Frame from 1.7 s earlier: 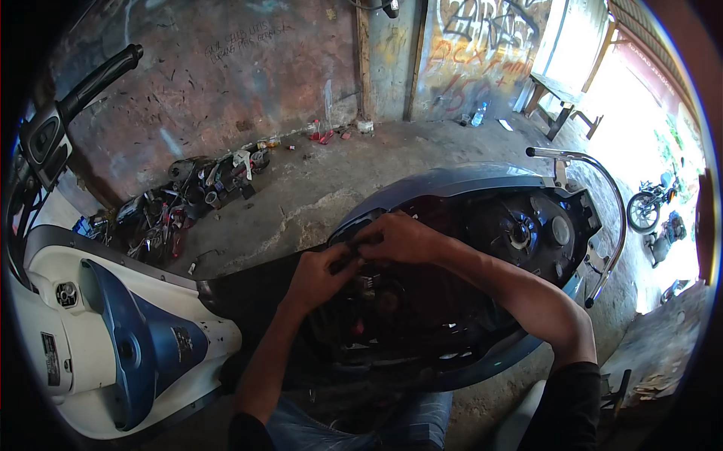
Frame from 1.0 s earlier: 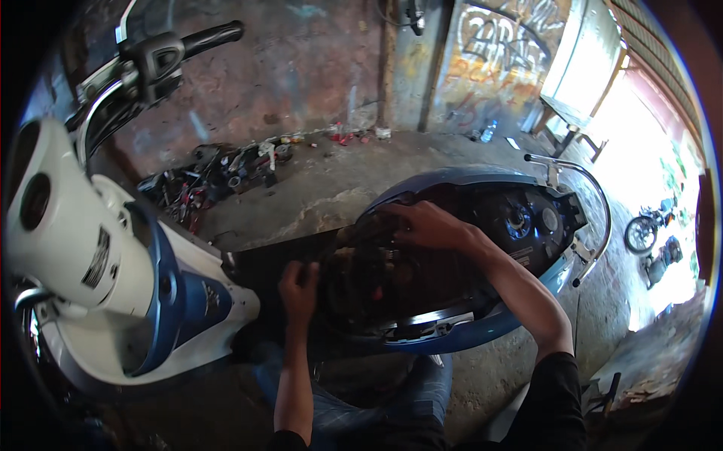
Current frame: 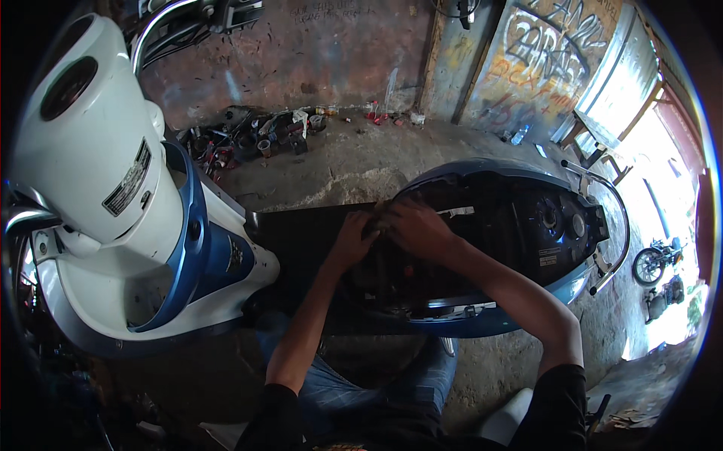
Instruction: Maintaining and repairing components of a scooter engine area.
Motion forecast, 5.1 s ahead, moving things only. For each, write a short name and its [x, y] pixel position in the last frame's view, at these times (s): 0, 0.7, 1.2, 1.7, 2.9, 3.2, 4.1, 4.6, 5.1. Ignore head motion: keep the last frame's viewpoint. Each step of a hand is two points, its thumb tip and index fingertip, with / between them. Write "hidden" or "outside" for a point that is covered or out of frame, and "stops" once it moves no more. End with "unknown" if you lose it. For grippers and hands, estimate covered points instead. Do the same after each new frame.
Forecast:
wiring harness with red cap and white connectors: [378, 228] [354, 210] [363, 204] [369, 199] [380, 216] [352, 208] [361, 215] [350, 207] [366, 216]
left hand: [379, 235]/[371, 215] [346, 223]/[348, 214] [349, 224]/[351, 213] [365, 216]/[361, 208] [378, 218]/[372, 208] [355, 226]/[354, 214] [357, 217]/[351, 205] [349, 216]/[347, 207] [362, 218]/[356, 211]
right hand: [396, 233]/[389, 223] [394, 224]/[388, 194] [402, 216]/[395, 178] [372, 267]/[373, 258] [374, 230]/[375, 227] [364, 235]/[368, 231] [362, 229]/[358, 234] [356, 233]/[350, 239] [367, 232]/[364, 232]

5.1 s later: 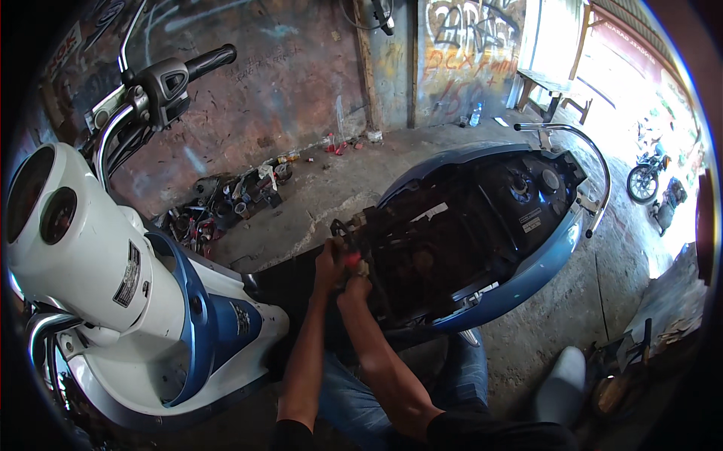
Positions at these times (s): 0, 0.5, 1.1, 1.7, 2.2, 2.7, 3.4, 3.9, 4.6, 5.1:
wiring harness with red cap and white connectors: [350, 246] [351, 242] [348, 236] [362, 251] [358, 242] [380, 261] [354, 246] [350, 230] [373, 244] [368, 235]
small black relay: [363, 210] [372, 212] [364, 206] [367, 210] [369, 213] [348, 217] [317, 223] [317, 218] [396, 278] [377, 234]
left hand: [347, 249]/[339, 244] [351, 246]/[341, 240] [344, 243]/[336, 240] [349, 234]/[343, 228] [339, 232]/[342, 217] [374, 277]/[368, 256] [331, 240]/[334, 242] [324, 232]/[331, 233] [383, 288]/[372, 272] [351, 253]/[340, 243]
right hand: [357, 260]/[354, 260] [351, 272]/[352, 265] [451, 329]/[440, 314] unknown

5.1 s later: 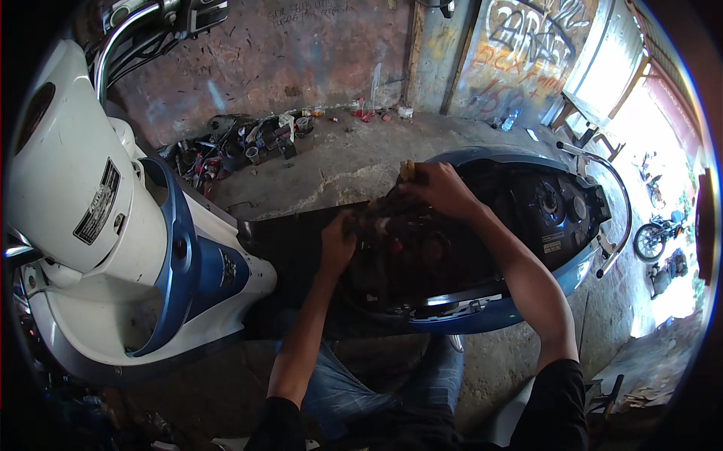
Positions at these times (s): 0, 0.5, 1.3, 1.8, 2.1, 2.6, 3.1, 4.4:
wiring harness with red cap and white connectors: [382, 211] [370, 184] [383, 212] [396, 228] [397, 236] [380, 252] [381, 235] [382, 231]
small black relay: [391, 212] [382, 166] [351, 184] hidden hidden hidden hidden hidden
left hand: [358, 225]/[350, 212] [353, 186]/[351, 196] [356, 229]/[353, 222] [380, 269]/[376, 243] [383, 269]/[378, 247] [371, 281]/[363, 263] [371, 249]/[367, 237] [375, 249]/[374, 231]
right hand: [404, 188]/[411, 179] [417, 188]/[418, 187] [407, 227]/[399, 210] [419, 240]/[403, 221] [433, 239]/[431, 228] [397, 256]/[392, 245] [396, 236]/[395, 227] [383, 254]/[389, 233]

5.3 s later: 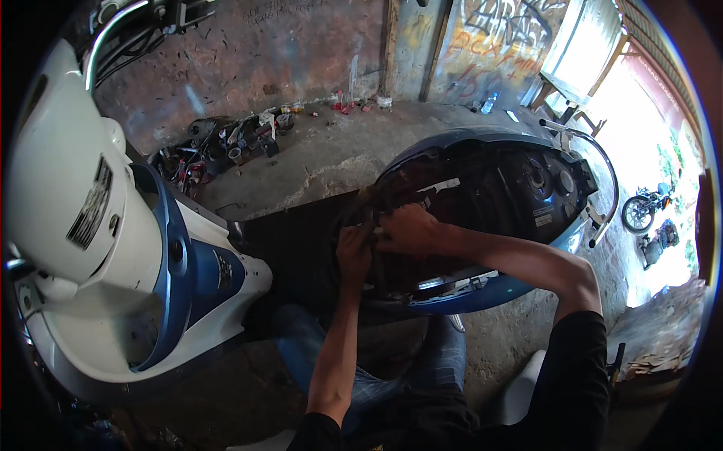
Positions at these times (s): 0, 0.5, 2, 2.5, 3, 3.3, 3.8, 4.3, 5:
wiring harness with red cap and white connectors: [375, 228] [387, 217] [381, 218] stops
small black relay: hidden hidden [409, 273] [422, 262] [474, 165] [466, 178] hidden hidden hidden
left hand: [365, 237]/[368, 225] [361, 238]/[353, 234] [344, 312]/[346, 268] [340, 290]/[338, 264] [334, 214]/[327, 208] [353, 222]/[345, 214] [357, 231]/[352, 228] [338, 222]/[336, 227] [310, 236]/[309, 237]
right hand: [381, 243]/[394, 230] [406, 194]/[406, 182] [392, 279]/[383, 261] [401, 258]/[403, 249] [466, 165]/[469, 157] [459, 182]/[460, 172] [436, 188]/[426, 170] [410, 180]/[400, 168] [412, 187]/[403, 171]

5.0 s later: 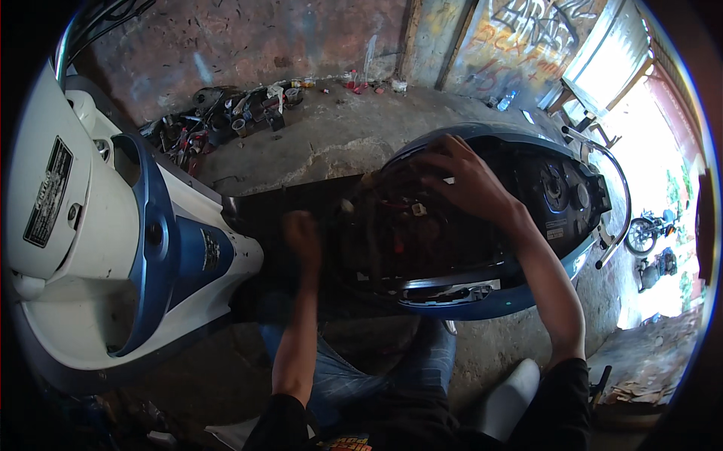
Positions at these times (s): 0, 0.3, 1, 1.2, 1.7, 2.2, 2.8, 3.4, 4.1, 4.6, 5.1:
wiring harness with red cap and white connectors: [389, 207] [391, 208] [398, 199] [395, 200] [389, 204] [374, 206] [376, 202] [375, 200] [373, 201] [374, 199] [376, 196]
left hand: [314, 216]/[313, 218] [323, 224]/[318, 219] [348, 196]/[354, 194] [346, 195]/[351, 191] [360, 210]/[360, 199] [352, 213]/[356, 199] [359, 198]/[363, 196] [366, 214]/[365, 201] [356, 201]/[351, 198] [360, 194]/[355, 196] [361, 194]/[356, 193]
right hand: [430, 180]/[422, 161] [423, 224]/[419, 203] [437, 190]/[434, 182] [436, 194]/[431, 187] [425, 208]/[424, 197] [364, 220]/[384, 202] [360, 210]/[383, 200] [358, 212]/[384, 199] [357, 208]/[382, 200] [358, 210]/[382, 198] [364, 208]/[381, 214]

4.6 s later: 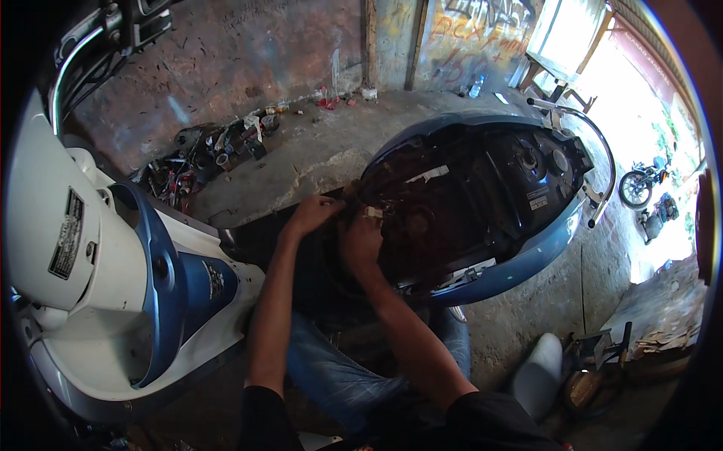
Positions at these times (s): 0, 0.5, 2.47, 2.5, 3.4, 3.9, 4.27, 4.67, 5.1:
left hand: [341, 206]/[338, 208] [343, 206]/[338, 205] [342, 207]/[335, 210] [341, 207]/[335, 210] [341, 207]/[334, 205] [344, 208]/[337, 204] [341, 205]/[335, 207] [343, 208]/[348, 223] [336, 204]/[340, 212]
right hand: [342, 221]/[363, 206] [348, 218]/[366, 220] [349, 215]/[362, 215] [348, 216]/[361, 215] [350, 224]/[363, 218] [347, 232]/[344, 234] [350, 232]/[351, 245] [351, 231]/[350, 241] [352, 224]/[353, 233]

